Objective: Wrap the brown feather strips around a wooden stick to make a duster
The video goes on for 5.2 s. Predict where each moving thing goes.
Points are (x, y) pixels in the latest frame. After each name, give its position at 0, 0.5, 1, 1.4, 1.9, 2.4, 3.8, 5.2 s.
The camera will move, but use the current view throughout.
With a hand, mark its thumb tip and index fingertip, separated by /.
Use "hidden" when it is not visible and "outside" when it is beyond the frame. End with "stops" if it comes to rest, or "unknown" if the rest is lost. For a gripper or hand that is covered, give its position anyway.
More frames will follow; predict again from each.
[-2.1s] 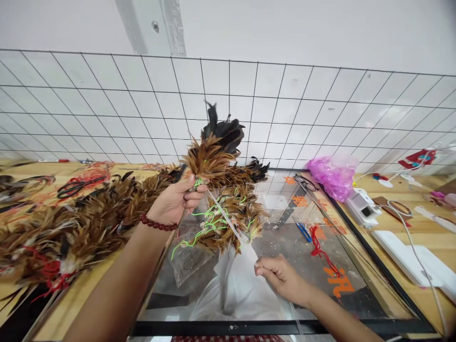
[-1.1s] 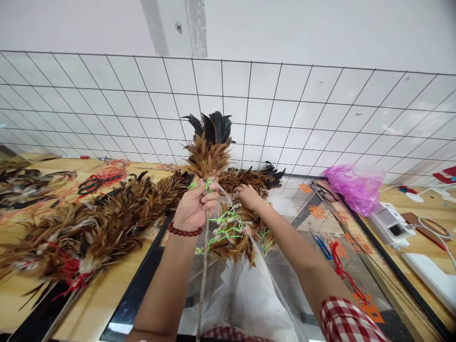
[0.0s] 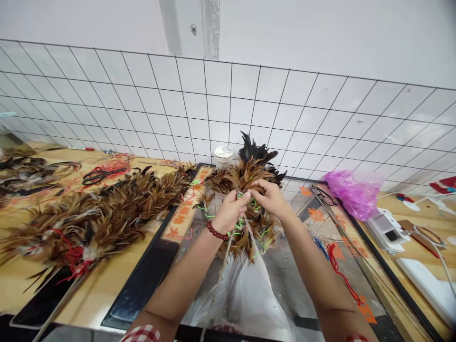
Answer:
feather duster on wooden stick: (247, 173) (252, 175) (250, 175) (257, 176) (265, 188) (276, 247) (253, 168) (268, 188)
white binding ribbon: (255, 245) (256, 250) (258, 247) (281, 261) (302, 279) (297, 271) (261, 233) (314, 252)
brown feather strip with green tie: (251, 185) (255, 190) (259, 188) (267, 194) hidden hidden hidden hidden
left hand: (251, 192)/(245, 196) (259, 202)/(249, 198) (251, 195)/(241, 199) (258, 197)/(246, 198) (254, 208)/(253, 206) (259, 234)/(261, 231) (252, 185)/(245, 183) (262, 201)/(248, 203)
right hand: (249, 192)/(248, 190) (251, 193)/(253, 192) (261, 199)/(255, 195) (262, 218)/(256, 217) (270, 217)/(267, 218) (269, 220)/(267, 224) outside (322, 220)/(320, 227)

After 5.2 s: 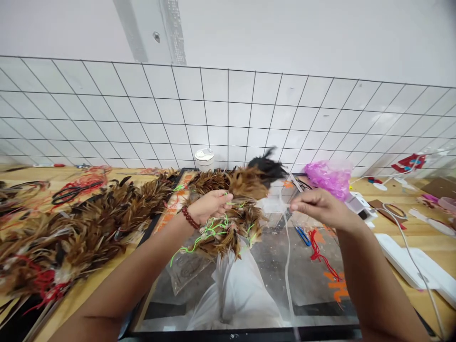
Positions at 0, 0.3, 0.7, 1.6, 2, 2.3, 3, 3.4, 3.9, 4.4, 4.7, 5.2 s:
feather duster on wooden stick: (244, 184) (237, 169) (247, 176) (240, 180) (244, 181) (242, 181) (250, 184) (249, 183) (253, 187) (247, 189) (252, 209) (259, 230)
white binding ribbon: (287, 237) (265, 232) (264, 266) (260, 262) (259, 260) (260, 262) (262, 262) (263, 262) (265, 261) (280, 260) (283, 247) (251, 240)
brown feather strip with green tie: hidden hidden (255, 197) (264, 203) (257, 201) (270, 195) (259, 196) (255, 195) (257, 197) hidden hidden hidden
left hand: (239, 197)/(227, 201) (230, 181)/(225, 191) (248, 188)/(242, 196) (241, 193)/(238, 199) (247, 193)/(243, 201) (243, 193)/(243, 200) (255, 203)/(248, 207) (251, 202)/(243, 206) (257, 207)/(245, 211) (241, 205)/(237, 206) (244, 218)/(241, 216) (238, 228)/(245, 223)
right hand: (292, 207)/(292, 214) (286, 272)/(290, 278) (253, 199)/(256, 196) (255, 202)/(259, 199) (251, 199)/(254, 207) (263, 202)/(267, 201) (251, 200)/(256, 199) (251, 205)/(252, 205) (250, 205)/(256, 211) (254, 213)/(250, 216) (251, 208)/(250, 210) (243, 211)/(242, 213)

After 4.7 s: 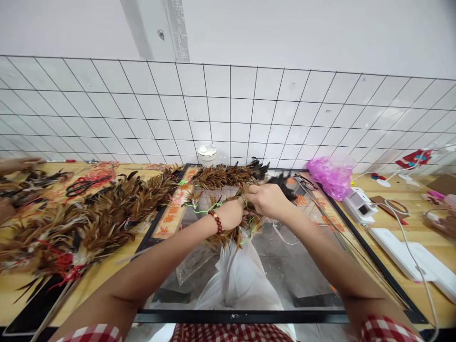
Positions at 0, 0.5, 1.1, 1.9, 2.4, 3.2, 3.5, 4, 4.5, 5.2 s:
feather duster on wooden stick: (252, 202) (259, 222) (235, 174) (227, 178) (238, 177) (246, 179) (240, 177) (242, 180) (261, 220) (243, 186)
white binding ribbon: (281, 237) (251, 231) (268, 218) (267, 255) (268, 255) (268, 257) (265, 254) (272, 245) (249, 211) (273, 201)
brown feather strip with green tie: hidden hidden hidden (255, 214) (254, 202) (248, 188) (242, 186) hidden hidden hidden
left hand: (245, 211)/(242, 209) (239, 219)/(246, 215) (231, 190)/(226, 194) (222, 192)/(220, 196) (234, 191)/(234, 196) (248, 196)/(240, 203) (242, 191)/(235, 198) (239, 196)/(233, 200) (245, 227)/(246, 222) (233, 207)/(234, 208)
right hand: (252, 200)/(250, 203) (243, 204)/(243, 206) (284, 231)/(285, 236) (264, 216)/(258, 217) (265, 206)/(255, 204) (249, 194)/(246, 195) (243, 198)/(244, 193) (250, 201)/(247, 203) (249, 207)/(246, 210) (279, 206)/(279, 211)

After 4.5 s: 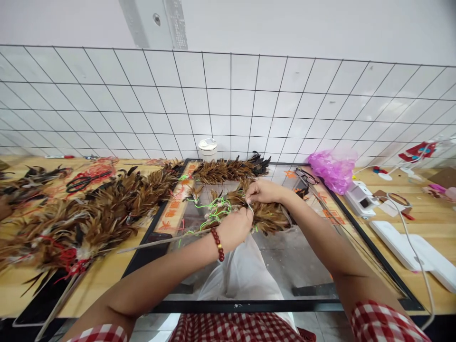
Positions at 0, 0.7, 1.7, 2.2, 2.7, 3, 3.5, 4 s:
feather duster on wooden stick: (262, 214) (245, 180) (226, 159) (240, 165) (249, 168) (250, 167) (246, 163) (248, 169)
white binding ribbon: (250, 205) (274, 195) (269, 236) (269, 233) (269, 234) (272, 233) (274, 233) (286, 245)
brown feather strip with green tie: hidden hidden (247, 195) (250, 181) (251, 179) (253, 178) (256, 171) hidden
left hand: (247, 221)/(248, 216) (235, 201)/(236, 202) (229, 175)/(227, 177) (238, 178)/(238, 182) (250, 180)/(249, 186) (254, 183)/(250, 188) (249, 180)/(240, 186) (249, 186)/(242, 187)
right hand: (250, 201)/(248, 204) (280, 200)/(281, 205) (248, 197)/(247, 197) (261, 185)/(252, 182) (252, 182)/(248, 182) (252, 181)/(249, 179) (253, 177)/(253, 172) (257, 185)/(254, 187)

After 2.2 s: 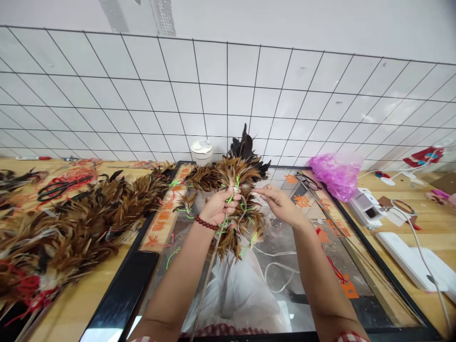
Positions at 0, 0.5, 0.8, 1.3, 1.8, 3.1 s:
feather duster on wooden stick: (237, 173) (248, 177) (250, 177) (245, 173) (247, 178) (265, 222)
white binding ribbon: (271, 256) (271, 257) (275, 257) (278, 260) (291, 270) (280, 260)
brown feather strip with green tie: (249, 192) (250, 190) (252, 189) (256, 182) hidden hidden
left hand: (235, 188)/(236, 193) (249, 191)/(248, 198) (254, 197)/(249, 200) (248, 194)/(238, 199) (248, 199)/(240, 200) (244, 227)/(251, 217)
right hand: (262, 197)/(251, 193) (251, 194)/(247, 194) (251, 193)/(248, 190) (252, 189)/(253, 181) (257, 197)/(254, 199) (243, 207)/(243, 208)

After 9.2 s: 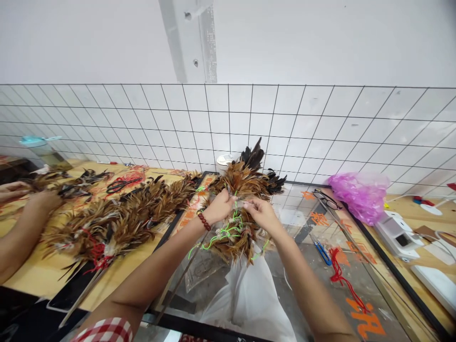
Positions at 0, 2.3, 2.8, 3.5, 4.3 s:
feather duster on wooden stick: (239, 181) (241, 178) (238, 201) (216, 175) (239, 173)
white binding ribbon: (287, 277) (260, 189) (281, 194) (286, 220) (286, 241)
left hand: (235, 196)/(232, 200) (236, 191)/(226, 194) (224, 212)/(212, 216) (212, 190)/(213, 192) (235, 186)/(237, 193)
right hand: (244, 205)/(242, 206) (278, 169)/(276, 162) (304, 174)/(305, 183) (386, 234)/(393, 256) (273, 249)/(281, 257)

